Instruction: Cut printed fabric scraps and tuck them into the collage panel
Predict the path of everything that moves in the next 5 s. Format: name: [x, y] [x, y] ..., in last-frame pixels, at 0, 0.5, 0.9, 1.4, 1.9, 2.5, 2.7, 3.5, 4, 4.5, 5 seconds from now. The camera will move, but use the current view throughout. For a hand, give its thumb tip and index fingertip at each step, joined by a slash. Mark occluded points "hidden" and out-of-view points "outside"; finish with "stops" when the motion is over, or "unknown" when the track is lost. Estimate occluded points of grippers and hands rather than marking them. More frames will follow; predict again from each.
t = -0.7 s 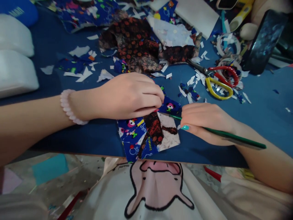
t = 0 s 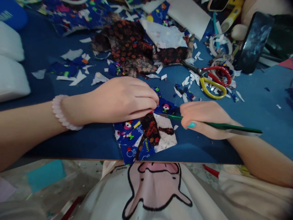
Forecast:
green craft knife: [210, 124] [202, 124] [202, 122] [198, 121] [197, 119] [198, 129] [197, 126] [199, 129] [203, 129] [205, 122] [204, 124]
right hand: [185, 123]/[187, 133] [179, 123]/[182, 133] [179, 122]/[185, 132] [179, 121]/[182, 131] [180, 118]/[183, 129] [175, 126]/[179, 135] [177, 126]/[181, 135] [177, 129]/[179, 136] [182, 129]/[183, 137] [184, 124]/[188, 134] [183, 125]/[186, 134]

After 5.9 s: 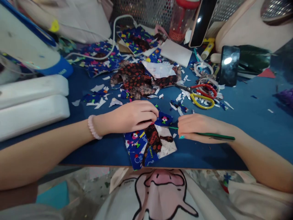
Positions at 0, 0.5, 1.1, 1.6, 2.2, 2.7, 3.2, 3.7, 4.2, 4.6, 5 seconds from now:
green craft knife: [198, 133] [207, 134] [211, 133] [186, 118] [180, 127] [179, 134] [181, 136] [179, 138] [181, 140] [185, 142] [189, 147]
small blue printed fabric scrap: [164, 119] [165, 119] [164, 120] [163, 119] [161, 120] [162, 126] [163, 130] [162, 132] [162, 135] [162, 137] [162, 130]
left hand: [154, 122]/[154, 124] [154, 122]/[154, 123] [154, 121]/[155, 121] [153, 119]/[158, 111] [155, 118]/[159, 115] [155, 121]/[158, 125] [157, 127]/[158, 135] [158, 134]/[154, 140] [156, 138]/[148, 141] [152, 141]/[151, 142] [152, 143]/[151, 144]
right hand: [180, 136]/[189, 142] [184, 138]/[198, 142] [190, 137]/[206, 141] [173, 118]/[175, 117] [172, 125]/[173, 131] [174, 135]/[172, 142] [173, 135]/[172, 142] [172, 134]/[171, 142] [174, 139]/[173, 147] [173, 142]/[176, 148] unknown

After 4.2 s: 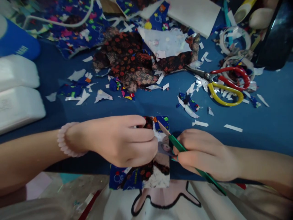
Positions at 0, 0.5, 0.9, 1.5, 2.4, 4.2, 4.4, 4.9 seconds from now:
green craft knife: [190, 156] [196, 162] [201, 170] [209, 181] [215, 180] [192, 177] [200, 169] [216, 167]
left hand: [155, 153]/[146, 149] [150, 156]/[149, 151] [149, 163]/[149, 158] [153, 144]/[149, 144] [155, 137]/[167, 139] [155, 160]/[156, 165] [153, 164]/[160, 166] [155, 153]/[159, 151]
right hand: [181, 155]/[178, 164] [180, 163]/[182, 165] unknown

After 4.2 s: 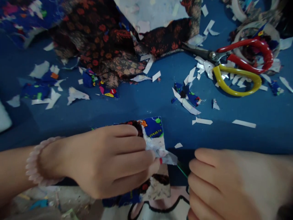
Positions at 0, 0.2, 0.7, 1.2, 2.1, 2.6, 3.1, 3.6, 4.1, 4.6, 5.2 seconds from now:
green craft knife: [192, 185] [201, 179] [223, 183] [235, 193] [227, 209] [222, 214] [217, 208] [209, 211] [191, 191] [187, 187] [200, 191]
fabric collage panel: [133, 161] [132, 161] [132, 162] [129, 167] [130, 168] [129, 169] [129, 168] [126, 168] [127, 164] [130, 160] [125, 164]
small blue printed fabric scrap: [162, 155] [156, 150] [161, 150] [159, 151] [159, 151] [158, 151] [158, 149] [157, 156] [159, 156] [157, 149] [151, 148]
left hand: [145, 173]/[149, 175] [139, 183]/[153, 177] [143, 166]/[152, 158] [143, 149]/[142, 149] [139, 152]/[145, 150] [140, 143]/[149, 136] [141, 140]/[147, 135] [140, 139]/[143, 141] [139, 178]/[145, 159] [141, 178]/[141, 162] [137, 136]/[151, 131]
right hand: [181, 215]/[193, 200] [186, 219]/[205, 197] [192, 200]/[219, 185] [194, 194]/[221, 186] [184, 197]/[205, 191] [181, 196]/[202, 198] [179, 191]/[196, 192] [173, 193]/[190, 193] [174, 187]/[187, 192] [172, 189]/[187, 193] [171, 195]/[188, 191]

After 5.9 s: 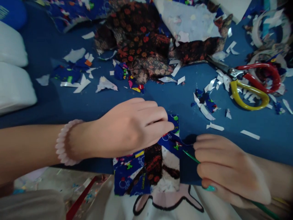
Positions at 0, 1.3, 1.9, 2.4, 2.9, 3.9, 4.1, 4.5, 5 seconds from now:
green craft knife: [227, 183] [269, 207] [241, 199] [246, 193] [253, 197] [289, 215] [256, 209] [235, 195] [231, 195]
left hand: [165, 127]/[161, 132] [164, 128]/[169, 126] [164, 129]/[169, 127] [165, 128]/[171, 125] [163, 128]/[171, 124] [164, 129]/[171, 125] [164, 129]/[172, 125] [163, 129]/[171, 124] [162, 129]/[169, 126]
right hand: [203, 179]/[209, 184] [242, 199]/[241, 198] [200, 179]/[206, 184] [199, 172]/[208, 181] [199, 173]/[213, 185] [218, 190]/[229, 200] [205, 184]/[212, 192] [191, 172]/[196, 178] [193, 173]/[199, 182]

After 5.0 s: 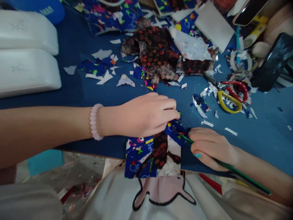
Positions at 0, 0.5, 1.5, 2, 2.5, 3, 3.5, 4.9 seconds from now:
green craft knife: [220, 163] [222, 160] [221, 164] [221, 162] [226, 165] [229, 169] [225, 160] hidden
right hand: [194, 152]/[197, 161] [195, 149]/[198, 158] [195, 150]/[193, 159] [191, 146]/[196, 158] [190, 146]/[198, 158] [196, 150]/[197, 162] [191, 145]/[200, 156] unknown

